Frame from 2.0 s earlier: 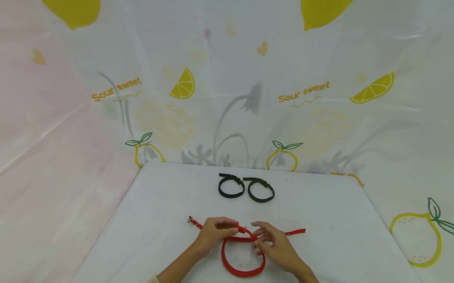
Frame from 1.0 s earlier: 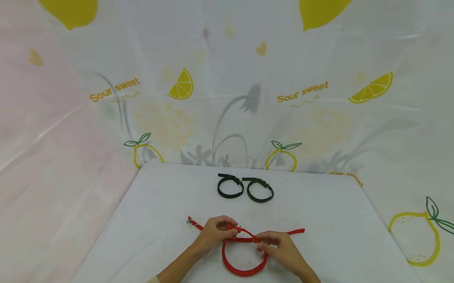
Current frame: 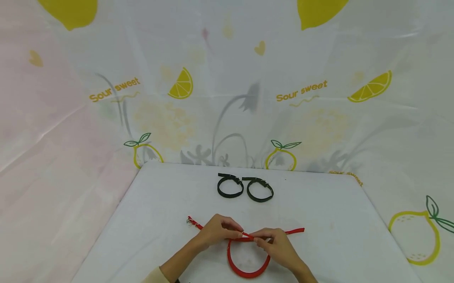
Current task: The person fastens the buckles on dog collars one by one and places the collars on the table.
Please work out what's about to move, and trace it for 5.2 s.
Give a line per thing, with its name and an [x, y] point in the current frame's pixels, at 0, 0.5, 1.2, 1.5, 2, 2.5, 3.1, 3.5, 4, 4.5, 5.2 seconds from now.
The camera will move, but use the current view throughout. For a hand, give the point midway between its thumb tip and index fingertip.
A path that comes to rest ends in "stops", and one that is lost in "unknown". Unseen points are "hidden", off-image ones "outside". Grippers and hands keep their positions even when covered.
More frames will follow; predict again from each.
red dog collar: [248, 275] [247, 273] [249, 279] [251, 281] [251, 280] [252, 274] [251, 272] [250, 277] [248, 281] [251, 274] [253, 267]
left hand: [239, 233] [237, 231] [231, 229] [235, 232] [233, 231] [229, 229] [227, 227] [228, 230] [229, 229] [223, 228] [225, 235]
right hand: [248, 239] [249, 238] [247, 235] [239, 235] [237, 235] [242, 236] [246, 236] [244, 235] [240, 238] [246, 236] [250, 232]

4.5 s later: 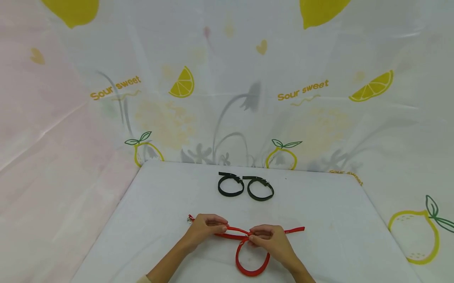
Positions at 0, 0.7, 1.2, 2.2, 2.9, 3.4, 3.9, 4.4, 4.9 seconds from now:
red dog collar: [252, 273] [254, 265] [251, 260] [250, 264] [247, 266] [244, 265] [243, 261] [241, 254] [241, 254]
left hand: [223, 226] [225, 234] [239, 229] [244, 232] [243, 236] [240, 234] [238, 230] [232, 225] [229, 222]
right hand: [246, 235] [251, 230] [252, 223] [250, 224] [248, 226] [248, 227] [250, 227] [253, 231] [254, 231]

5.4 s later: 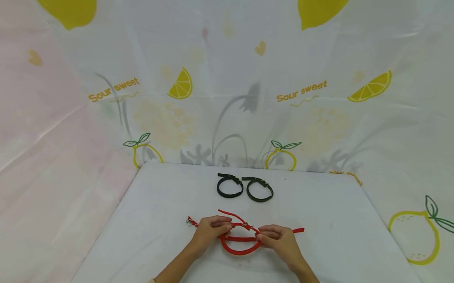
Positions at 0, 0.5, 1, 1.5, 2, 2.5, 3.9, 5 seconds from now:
red dog collar: [240, 252] [237, 251] [237, 256] [238, 262] [234, 258] [232, 258] [233, 263] [236, 260]
left hand: [227, 223] [228, 217] [233, 221] [238, 228] [236, 225] [235, 225] [234, 227] [226, 221]
right hand: [255, 232] [249, 236] [250, 226] [243, 218] [245, 221] [246, 229] [244, 227] [248, 235]

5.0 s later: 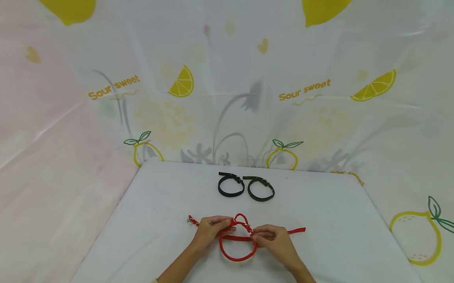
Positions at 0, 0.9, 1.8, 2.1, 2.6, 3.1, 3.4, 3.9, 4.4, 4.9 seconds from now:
red dog collar: [238, 259] [244, 261] [245, 264] [245, 265] [247, 267] [256, 262] [270, 237] [291, 208] [291, 203] [290, 203]
left hand: [228, 220] [228, 228] [229, 229] [230, 230] [225, 233] [220, 233] [218, 235] [216, 238] stops
right hand: [249, 234] [256, 231] [256, 231] [256, 232] [258, 233] [268, 231] [284, 217] [303, 197] [304, 194] [301, 194]

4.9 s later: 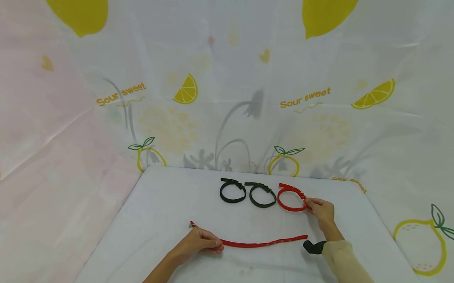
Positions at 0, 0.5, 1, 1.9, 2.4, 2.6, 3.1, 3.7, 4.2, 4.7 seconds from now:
red dog collar: [247, 245] [247, 245] [247, 245] [250, 247] [247, 253] [246, 253] [251, 227] [249, 231] [250, 261] [251, 270]
left hand: [216, 245] [217, 247] [216, 245] [190, 223] [192, 223] [194, 219] [193, 209] [195, 210] [210, 216] [229, 225]
right hand: [303, 201] [302, 202] [303, 204] [306, 238] [295, 240] [292, 232] [301, 219] [295, 221] [280, 221] [258, 232]

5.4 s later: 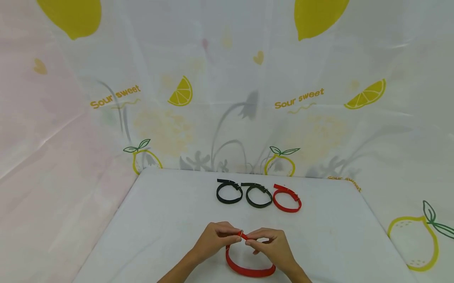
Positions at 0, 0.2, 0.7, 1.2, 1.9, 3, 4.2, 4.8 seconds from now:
red dog collar: [250, 273] [250, 272] [249, 272] [248, 272] [245, 271] stops
left hand: [237, 236] [238, 236] [238, 239] [233, 233] [236, 238] [234, 233] [231, 228] [235, 235]
right hand: [243, 239] [242, 239] [241, 238] [252, 239] [240, 238] [242, 234] [243, 237] [248, 238]

